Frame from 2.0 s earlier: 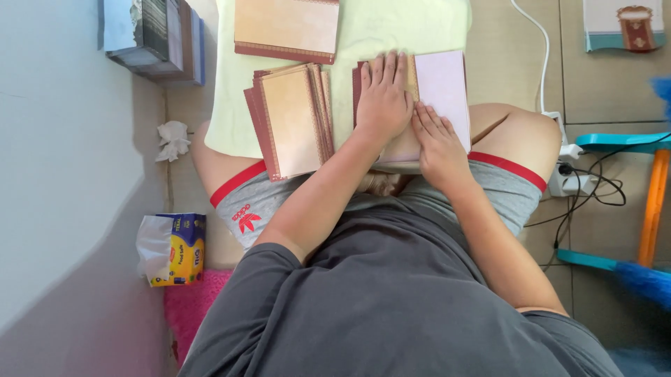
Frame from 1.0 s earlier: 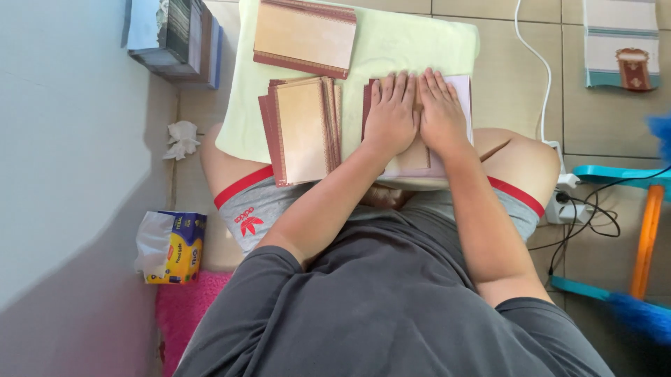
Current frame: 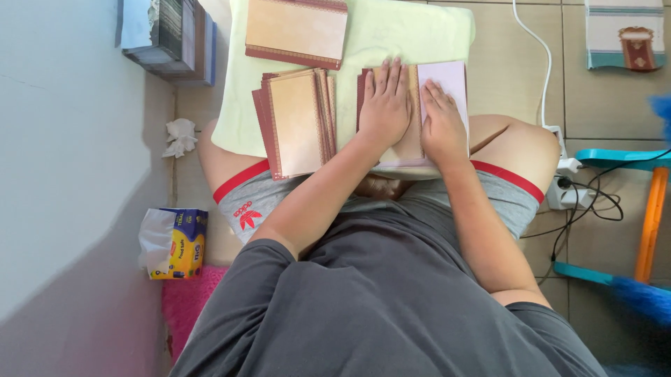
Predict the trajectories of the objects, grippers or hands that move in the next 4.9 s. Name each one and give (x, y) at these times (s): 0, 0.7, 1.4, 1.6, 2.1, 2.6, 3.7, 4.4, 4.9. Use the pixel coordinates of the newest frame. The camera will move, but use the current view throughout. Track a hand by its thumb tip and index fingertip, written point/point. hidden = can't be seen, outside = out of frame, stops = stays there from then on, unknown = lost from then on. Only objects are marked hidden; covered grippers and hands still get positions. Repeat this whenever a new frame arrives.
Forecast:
tan and maroon folding card with lilac inside: (395, 113) (319, 102) (298, 122) stops
tan and maroon folding card with lilac inside: (449, 82) (449, 82) (449, 82) (415, 112) (421, 112) (409, 113) (402, 112) (392, 115) (391, 116)
left hand: (410, 94)/(405, 65) (341, 159)/(358, 136) (404, 119)/(400, 92) (403, 126)/(404, 94) (421, 127)/(424, 107) (425, 115)/(423, 110) (424, 111)/(420, 112) (410, 119)/(418, 91) (407, 98)/(411, 70)
right hand: (433, 114)/(422, 87) (428, 113)/(422, 92) (426, 112)/(424, 89) (460, 110)/(465, 87) (450, 128)/(468, 96) (431, 138)/(446, 102) (418, 147)/(418, 122) (414, 141)/(410, 116) (411, 115)/(411, 83)

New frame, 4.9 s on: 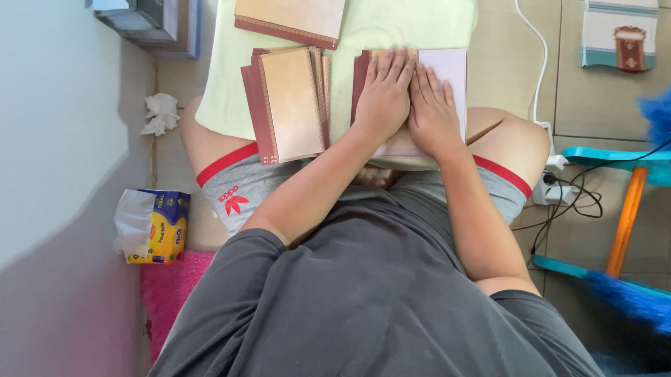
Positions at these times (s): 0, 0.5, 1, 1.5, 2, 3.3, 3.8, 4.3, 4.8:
left hand: (407, 84)/(413, 55) (410, 85)/(408, 50) (406, 81)/(403, 49) (406, 79)/(402, 49) (408, 83)/(403, 49) (393, 82)/(409, 52) (403, 79)/(409, 54) (412, 78)/(417, 48) (413, 71)/(404, 37)
right hand: (410, 102)/(412, 69) (414, 132)/(413, 101) (408, 123)/(414, 93) (410, 76)/(414, 47) (413, 119)/(418, 89) (410, 138)/(416, 106) (415, 89)/(418, 59) (417, 94)/(417, 65) (420, 128)/(418, 102)

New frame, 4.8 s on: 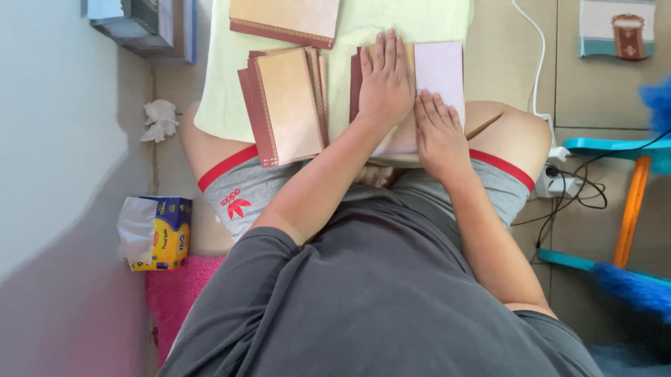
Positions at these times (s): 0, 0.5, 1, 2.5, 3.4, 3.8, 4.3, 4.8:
tan and maroon folding card with lilac inside: (391, 99) (391, 100) (389, 97) (292, 103) stops
tan and maroon folding card with lilac inside: (440, 75) (440, 75) (440, 75) (419, 99) (412, 94) (413, 93) (421, 90) (416, 92)
left hand: (410, 70)/(399, 36) (410, 72)/(399, 40) (414, 112)/(411, 78) (422, 113)/(422, 81) (436, 98)/(418, 74) (435, 96)/(419, 70) (435, 97)/(419, 73) (428, 89)/(418, 77)
right hand: (419, 126)/(416, 100) (420, 130)/(412, 105) (414, 74)/(406, 46) (430, 114)/(462, 97) (442, 120)/(448, 95) (437, 117)/(433, 101) (437, 120)/(442, 98) (461, 121)/(474, 85)

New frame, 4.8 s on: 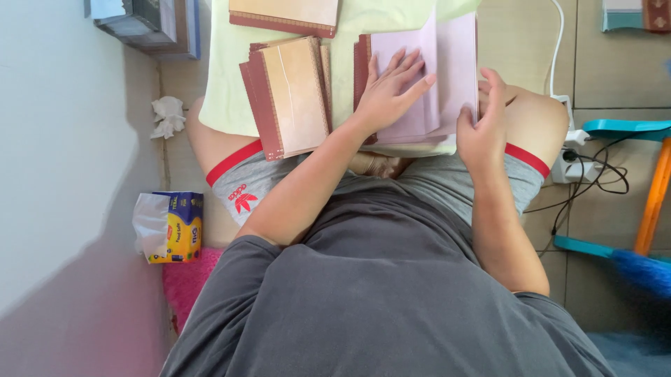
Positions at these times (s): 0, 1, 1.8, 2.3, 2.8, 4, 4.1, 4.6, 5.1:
tan and maroon folding card with lilac inside: (415, 85) (414, 83) (415, 82) (394, 86) stops
left hand: (433, 78)/(424, 64) (428, 83)/(424, 62) (431, 83)/(421, 58) (395, 69)/(366, 32) (418, 66)/(414, 30) (414, 67)/(408, 32) (414, 67)/(409, 32) (421, 55)/(424, 25) (414, 54)/(411, 22)
right hand: (469, 109)/(483, 71) (453, 100)/(445, 96) (456, 98)/(461, 82) (418, 117)/(419, 93) (432, 124)/(419, 99) (429, 129)/(418, 97) (427, 107)/(419, 76) (425, 132)/(424, 99) (421, 74)/(421, 41)

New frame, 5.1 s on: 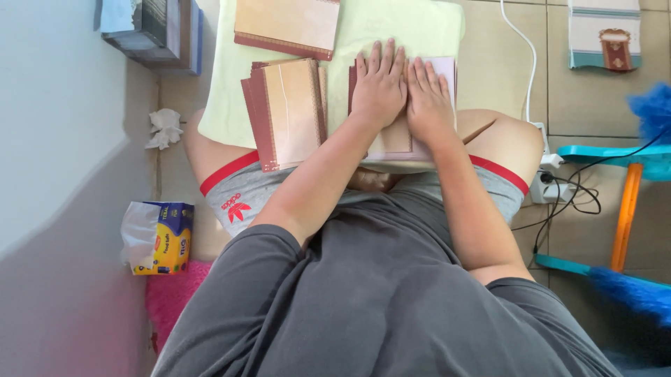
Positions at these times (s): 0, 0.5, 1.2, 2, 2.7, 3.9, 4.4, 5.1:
tan and maroon folding card with lilac inside: (385, 107) (386, 105) (386, 106) (385, 107) (298, 110) stops
tan and maroon folding card with lilac inside: (446, 73) (446, 73) (446, 73) (446, 73) (446, 73) (415, 104) (397, 104) (404, 100)
left hand: (404, 75)/(402, 48) (405, 75)/(402, 45) (405, 74)/(402, 43) (412, 130)/(420, 98) (322, 137)/(336, 116) (413, 118)/(415, 85) (428, 108)/(416, 84) (419, 113)/(413, 86)
right hand: (411, 93)/(410, 64) (413, 95)/(409, 68) (413, 108)/(405, 79) (430, 132)/(416, 116) (424, 132)/(417, 119) (449, 128)/(455, 108) (423, 137)/(431, 105) (426, 135)/(433, 107)

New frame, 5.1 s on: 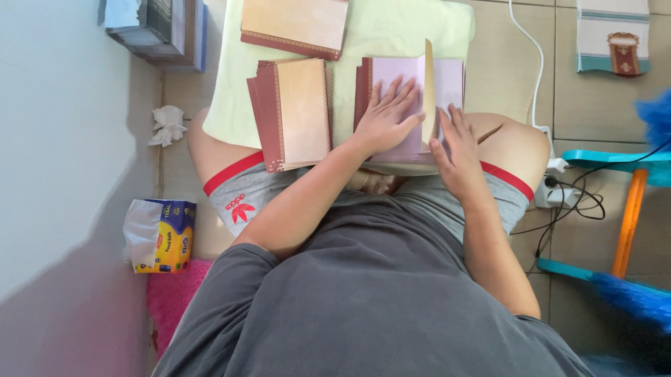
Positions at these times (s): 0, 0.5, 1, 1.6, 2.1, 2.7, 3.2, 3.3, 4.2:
tan and maroon folding card with lilac inside: (414, 107) (390, 106) stops
left hand: (426, 117)/(419, 89) (414, 100)/(391, 48) (412, 98)/(413, 67) (402, 95)/(401, 63) (406, 92)/(395, 56) (409, 94)/(395, 57) (401, 89)/(394, 59) stops
right hand: (432, 140)/(440, 111) (411, 146)/(415, 116) (419, 124)/(412, 96) (414, 104)/(404, 75) (417, 133)/(409, 106) (415, 138)/(410, 108) (413, 108)/(407, 79) (418, 133)/(409, 102) (416, 127)/(409, 97)

